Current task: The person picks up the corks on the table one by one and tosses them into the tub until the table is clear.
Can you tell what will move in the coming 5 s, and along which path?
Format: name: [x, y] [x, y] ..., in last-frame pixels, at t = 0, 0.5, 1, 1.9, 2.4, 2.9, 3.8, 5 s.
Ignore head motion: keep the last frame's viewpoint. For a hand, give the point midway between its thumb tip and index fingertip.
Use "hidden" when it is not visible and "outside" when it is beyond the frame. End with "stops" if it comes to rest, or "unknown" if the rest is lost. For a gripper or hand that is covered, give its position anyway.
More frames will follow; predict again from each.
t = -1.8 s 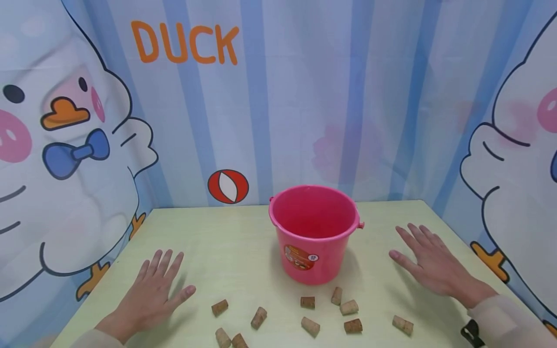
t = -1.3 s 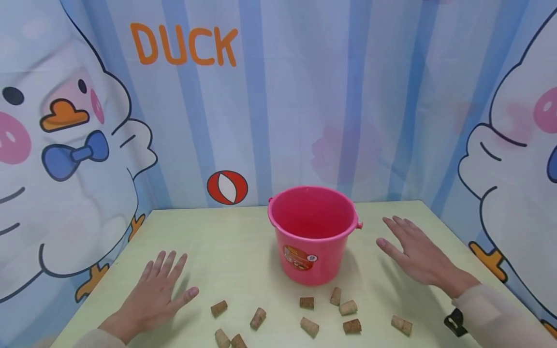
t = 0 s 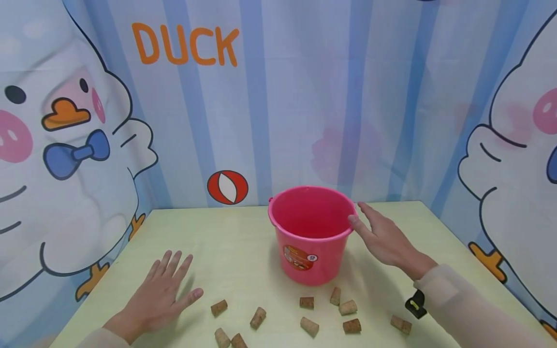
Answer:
pink plastic bucket: [312, 236] [312, 236] [311, 236] [303, 238] [299, 239] stops
right hand: [348, 207] [339, 209] [339, 208] [334, 204] [330, 204] stops

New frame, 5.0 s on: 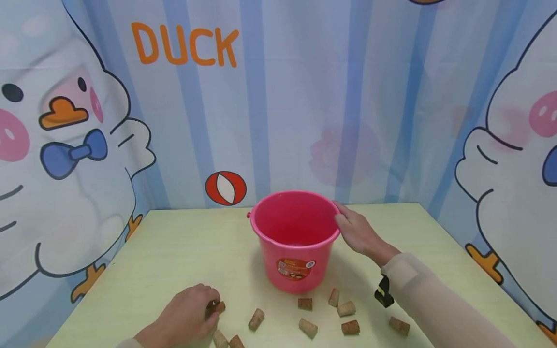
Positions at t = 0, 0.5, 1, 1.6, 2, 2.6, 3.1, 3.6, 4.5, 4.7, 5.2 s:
brown cork: [218, 308] [218, 307] [221, 299] [226, 289] [226, 283] [232, 274] [242, 263] [249, 251] [265, 234] [271, 232] [281, 228]
left hand: [223, 300] [223, 300] [227, 294] [232, 285] [232, 279] [238, 270] [246, 261] [253, 249] [267, 234] [273, 233] [282, 229]

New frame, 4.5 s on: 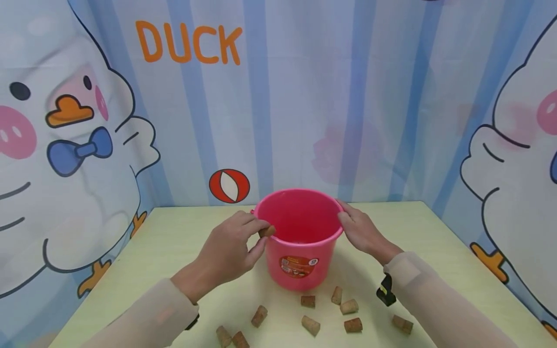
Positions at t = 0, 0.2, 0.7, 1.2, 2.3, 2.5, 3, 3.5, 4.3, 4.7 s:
brown cork: [268, 232] [274, 230] [285, 226] [291, 227] hidden hidden hidden hidden hidden hidden
left hand: [271, 232] [276, 231] [285, 227] [289, 227] [275, 222] [270, 224] [259, 230] [249, 247] [239, 274] [232, 290]

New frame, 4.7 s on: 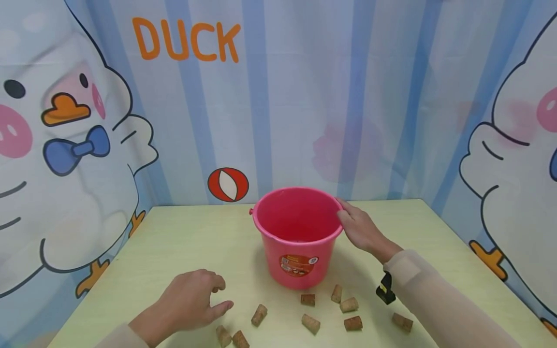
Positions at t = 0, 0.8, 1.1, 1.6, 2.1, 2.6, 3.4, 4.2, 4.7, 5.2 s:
light tan cork: [223, 335] [223, 335] [224, 334] [221, 332] [224, 320] [232, 307] [243, 290] [252, 274] [260, 261] [266, 246]
left hand: [232, 290] [225, 318] [227, 323] [224, 321] [227, 312] [235, 302] [248, 289] [257, 273] [264, 259] [272, 243]

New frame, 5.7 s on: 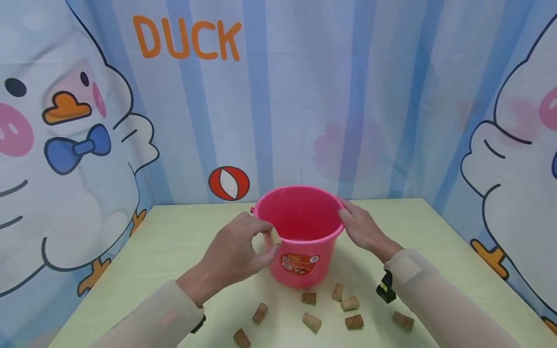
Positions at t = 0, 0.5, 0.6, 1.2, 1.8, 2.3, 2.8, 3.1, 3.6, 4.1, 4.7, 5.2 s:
light tan cork: [273, 236] [283, 230] [286, 230] [294, 225] hidden hidden hidden hidden hidden hidden hidden hidden
left hand: [275, 236] [283, 231] [285, 232] [292, 229] [293, 225] [290, 223] [281, 226] [276, 229] [269, 241] [266, 263] [257, 288] [253, 307]

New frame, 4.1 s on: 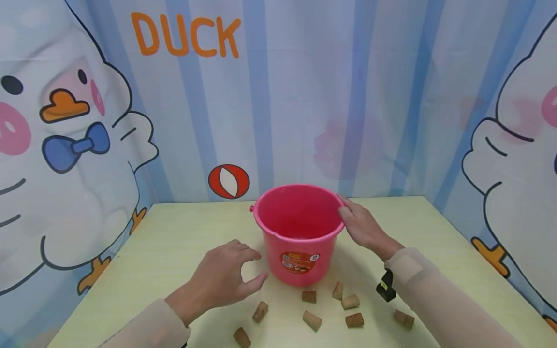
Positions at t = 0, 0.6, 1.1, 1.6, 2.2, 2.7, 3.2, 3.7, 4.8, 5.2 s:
brown cork: [242, 337] [242, 337] [242, 337] [242, 337] [243, 336] [243, 330] [245, 318] [253, 300] [266, 273] [271, 265]
left hand: [266, 262] [257, 286] [253, 305] [249, 323] [244, 328] [247, 327] [252, 316] [261, 299] [273, 270] [279, 262]

